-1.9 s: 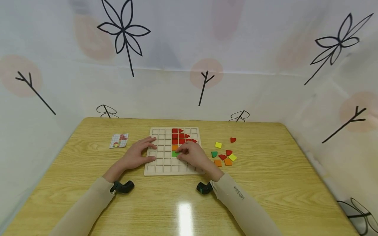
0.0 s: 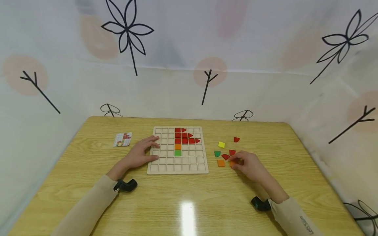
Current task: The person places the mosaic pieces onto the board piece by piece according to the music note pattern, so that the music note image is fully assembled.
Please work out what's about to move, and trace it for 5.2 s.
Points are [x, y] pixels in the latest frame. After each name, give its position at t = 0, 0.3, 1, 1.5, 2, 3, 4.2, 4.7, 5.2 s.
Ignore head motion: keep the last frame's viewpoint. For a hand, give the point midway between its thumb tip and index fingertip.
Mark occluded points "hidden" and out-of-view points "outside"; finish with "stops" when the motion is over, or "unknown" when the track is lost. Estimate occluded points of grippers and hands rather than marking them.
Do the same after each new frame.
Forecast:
orange square tile: [232, 164] [233, 164] [224, 159] [210, 156] [191, 161] [180, 160] stops
right hand: [236, 165] [235, 166] [230, 160] [215, 158] [195, 163] [186, 162] [183, 162] [183, 162] [196, 152]

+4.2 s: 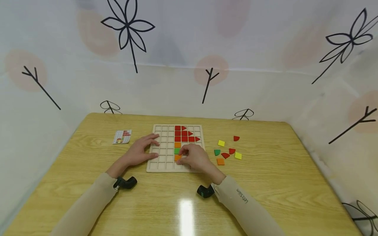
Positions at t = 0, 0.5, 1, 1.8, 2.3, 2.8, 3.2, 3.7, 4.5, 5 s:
yellow square tile: [238, 155] [238, 155] [238, 155] [237, 154] [237, 155] [239, 156] [240, 157] [224, 153] [188, 153] [173, 153]
right hand: [183, 161] [182, 161] [196, 151] [242, 154] [241, 156] [243, 157] [244, 155] [231, 154] [195, 155] [179, 154]

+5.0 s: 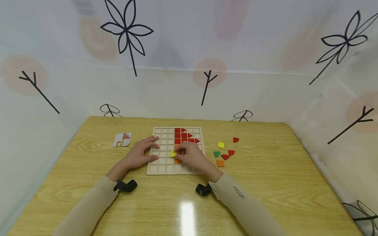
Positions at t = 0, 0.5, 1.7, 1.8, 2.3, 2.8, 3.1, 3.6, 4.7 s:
yellow square tile: [173, 155] [171, 155] [172, 164] [172, 164] [169, 167] stops
red quarter-circle tile: [231, 153] [231, 153] [231, 153] [231, 153] [231, 153] [231, 153] [231, 153] [231, 152] [209, 152]
right hand: [179, 156] [175, 156] [177, 166] [176, 167] [175, 170] [186, 161] [213, 151] [237, 152] [215, 152]

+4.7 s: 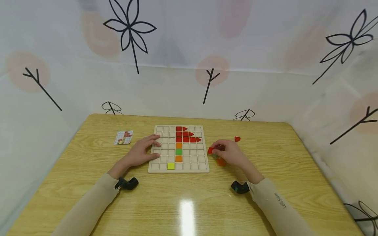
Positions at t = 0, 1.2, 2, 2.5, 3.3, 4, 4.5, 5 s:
red quarter-circle tile: [211, 151] [178, 166] stops
yellow square tile: [222, 143] [222, 143] [222, 143] [222, 144] [222, 144] [203, 147] [181, 155] [171, 159]
right hand: [217, 151] [183, 166] [208, 153] [229, 144] [228, 146] [208, 148] [187, 157] [177, 161]

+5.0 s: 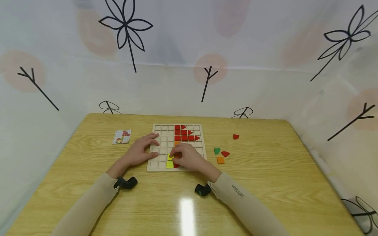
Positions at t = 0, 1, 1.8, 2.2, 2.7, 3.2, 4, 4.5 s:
orange square tile: [220, 160] [220, 160] [220, 160] [220, 160] [219, 160] [221, 157] [213, 154] [201, 152]
right hand: [176, 159] [175, 158] [214, 151] [224, 159] [224, 161] [223, 160] [219, 154] [207, 154]

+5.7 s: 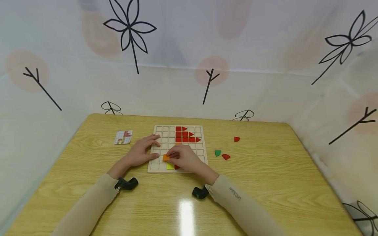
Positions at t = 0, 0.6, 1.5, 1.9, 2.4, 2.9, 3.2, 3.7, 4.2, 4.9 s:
dark green quarter-circle tile: [218, 153] [218, 153] [218, 153] [218, 153] [218, 152] [217, 151] [217, 151] [217, 151] [202, 147] [173, 159]
right hand: [171, 159] [168, 160] [169, 160] [181, 154] [215, 148] [222, 152] [221, 152] [221, 153] [207, 149] [179, 160]

